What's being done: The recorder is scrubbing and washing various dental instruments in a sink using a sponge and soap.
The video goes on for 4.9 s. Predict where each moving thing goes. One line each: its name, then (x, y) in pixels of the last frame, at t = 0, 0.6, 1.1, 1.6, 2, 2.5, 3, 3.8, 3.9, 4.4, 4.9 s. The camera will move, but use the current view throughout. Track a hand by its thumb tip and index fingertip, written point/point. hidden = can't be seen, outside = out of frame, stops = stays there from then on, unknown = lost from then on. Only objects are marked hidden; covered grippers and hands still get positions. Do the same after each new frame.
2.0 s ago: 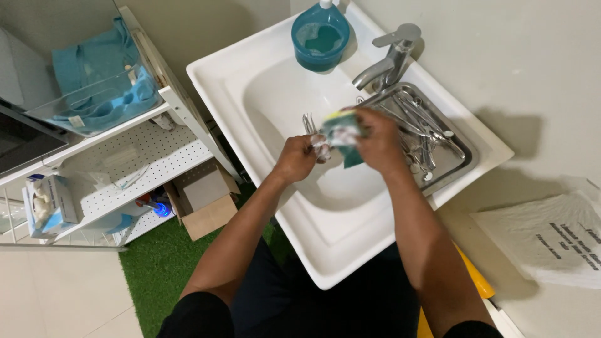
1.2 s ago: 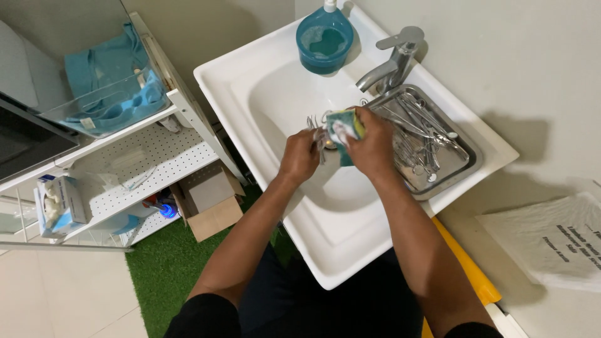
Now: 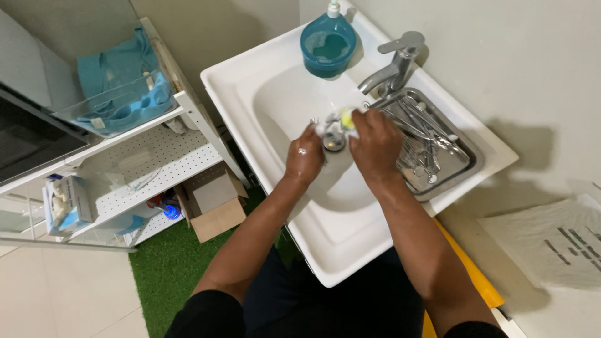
yellow and green sponge: (346, 120) (350, 143) (357, 119) (361, 121) (351, 140) (347, 152) (340, 136) (348, 130) (345, 132) (340, 138) (362, 130)
ring-handled steel scissors: (325, 126) (327, 132) (326, 125) (328, 134) (318, 122) (321, 130) (315, 133) (330, 127) (329, 124) (330, 128) (327, 130)
left hand: (316, 145)/(320, 140) (316, 147)/(328, 134) (322, 141)/(327, 128) (333, 147)/(337, 136) (322, 141)/(319, 122) (317, 137)/(322, 130) (314, 146)/(316, 132) (318, 141)/(321, 133) (321, 142)/(321, 133) stops
right hand: (354, 134)/(355, 114) (352, 134)/(352, 126) (356, 134)/(362, 112) (361, 129)/(365, 107) (348, 132)/(351, 122) (339, 154)/(342, 138) (345, 149)/(344, 127) (345, 146)/(347, 125) (345, 145)/(348, 124) (348, 145)/(347, 126) (359, 130)/(368, 118)

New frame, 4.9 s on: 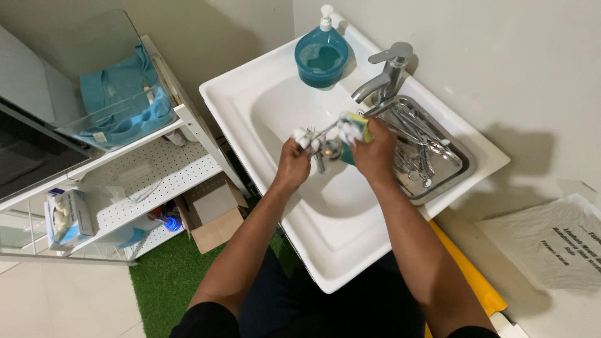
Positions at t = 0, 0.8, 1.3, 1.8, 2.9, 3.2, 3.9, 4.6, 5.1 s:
yellow and green sponge: (353, 133) (354, 133) (351, 138) (342, 160) (330, 140) (326, 118) (318, 137) (313, 137) (359, 108)
ring-handled steel scissors: (320, 135) (322, 148) (321, 142) (313, 135) (321, 161) (322, 155) (323, 158) (322, 156) (301, 141)
left hand: (316, 144)/(316, 140) (315, 167)/(319, 164) (308, 166)/(320, 162) (311, 151)/(311, 144) (311, 153)/(315, 158) (311, 149)/(313, 155) (310, 151)/(313, 154) (307, 152)/(314, 151) (295, 134)/(300, 125)
right hand: (350, 134)/(359, 121) (357, 136)/(358, 119) (353, 140)/(355, 123) (337, 151)/(330, 146) (336, 145)/(333, 121) (334, 132)/(329, 111) (329, 142)/(318, 124) (327, 140)/(315, 125) (361, 121)/(363, 103)

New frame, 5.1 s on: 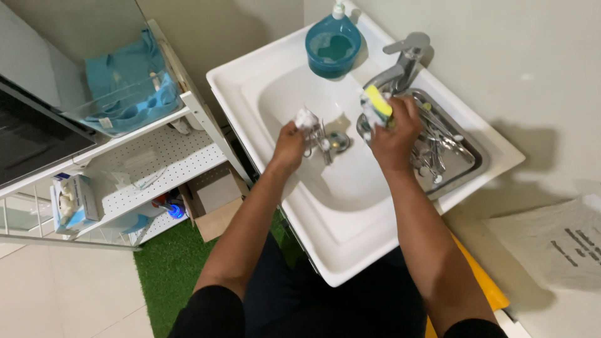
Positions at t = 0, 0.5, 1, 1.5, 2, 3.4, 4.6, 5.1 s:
yellow and green sponge: (377, 105) (385, 110) (386, 114) (390, 104) (405, 97) (440, 105) (453, 123) (360, 139)
ring-handled steel scissors: (314, 136) (319, 147) (328, 146) (339, 145) (355, 143) hidden hidden hidden
angled steel dental tweezers: hidden hidden hidden hidden hidden (398, 79) (372, 141) (328, 140)
left hand: (306, 129)/(312, 120) (318, 137)/(313, 137) (344, 120)/(347, 120) (347, 118)/(359, 125) (389, 94)/(395, 110) (411, 92)/(421, 90) (373, 139)/(384, 135) (328, 153)/(332, 130)
right hand: (378, 119)/(381, 100) (383, 110)/(400, 96) (385, 116)/(416, 104) (368, 127)/(417, 96) (386, 121)/(425, 101) (406, 118)/(457, 102) (469, 125)/(455, 107) (361, 149)/(369, 123)

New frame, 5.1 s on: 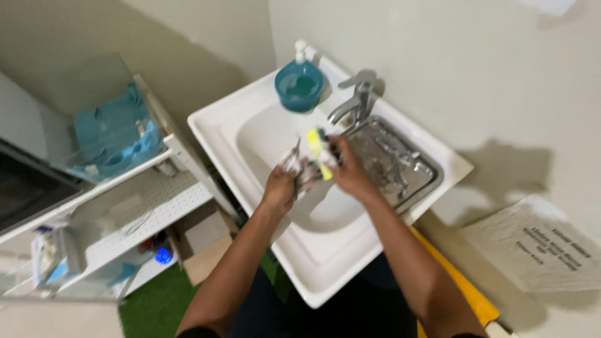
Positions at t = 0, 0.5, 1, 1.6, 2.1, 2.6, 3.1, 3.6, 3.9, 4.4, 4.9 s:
yellow and green sponge: (322, 153) (329, 140) (306, 157) (313, 152) (315, 147) (322, 132) (323, 127) (320, 136) (341, 130) (317, 161) (317, 163)
angled steel dental tweezers: (296, 158) (299, 161) (303, 150) (308, 150) (307, 153) (308, 157) (309, 155) (307, 158) (303, 148) (307, 149) (305, 155)
left hand: (297, 169)/(299, 149) (295, 175)/(299, 167) (298, 179)/(305, 172) (299, 179)/(305, 168) (298, 176)/(304, 163) (299, 178)/(307, 166) (298, 179)/(307, 165) (298, 178)/(305, 163) (296, 174)/(300, 161) (301, 178)/(304, 159) (301, 176)/(305, 161)
right hand: (324, 162)/(328, 139) (332, 159)/(335, 128) (323, 178)/(303, 164) (328, 170)/(309, 159) (332, 161)/(315, 158) (335, 148)/(320, 142) (339, 150)/(320, 139) (339, 150)/(321, 147) (336, 143)/(357, 113) (317, 173)/(323, 148) (319, 176)/(326, 147)

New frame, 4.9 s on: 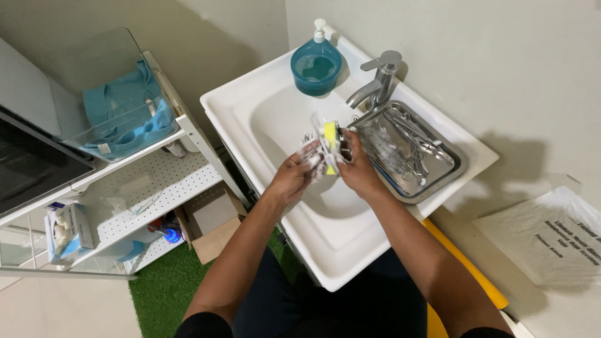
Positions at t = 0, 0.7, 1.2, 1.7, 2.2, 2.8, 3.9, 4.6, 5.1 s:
yellow and green sponge: (332, 147) (331, 141) (345, 99) (343, 101) (334, 121) (339, 103) (340, 100) (337, 110) (326, 139)
right hand: (334, 161)/(342, 131) (334, 155)/(341, 124) (350, 120)/(337, 114) (352, 121)/(337, 118) (348, 137)/(329, 137) (349, 124)/(332, 119) (349, 123)/(333, 112) (347, 131)/(329, 129) (346, 157)/(325, 149)

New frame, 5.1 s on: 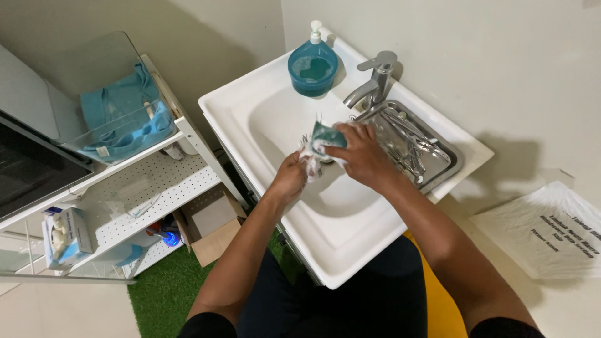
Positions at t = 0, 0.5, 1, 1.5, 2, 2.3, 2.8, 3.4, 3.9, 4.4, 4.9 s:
yellow and green sponge: (328, 140) (336, 115) (329, 135) (341, 111) (322, 131) (307, 159) (328, 143) (358, 141) (352, 138) (447, 120) (473, 116)
angled steel dental tweezers: (314, 142) (318, 141) (317, 140) (321, 139) (315, 138) (303, 133) (301, 133) (305, 151) hidden hidden hidden
left hand: (306, 158)/(313, 148) (309, 162)/(315, 158) (310, 160)/(316, 160) (311, 162)/(316, 158) (309, 156)/(319, 150) (307, 154)/(313, 146) (300, 145)/(307, 136) (309, 161)/(303, 159) (314, 157)/(307, 155) (395, 147)/(398, 145) (410, 145)/(422, 138)
right hand: (348, 157)/(326, 149) (348, 135)/(332, 127) (338, 160)/(327, 141) (345, 142)/(336, 125) (334, 154)/(326, 126) (324, 176)/(312, 150) (339, 159)/(331, 131) (360, 157)/(364, 129) (356, 166)/(357, 136) (443, 136)/(458, 105) (466, 131)/(487, 101)

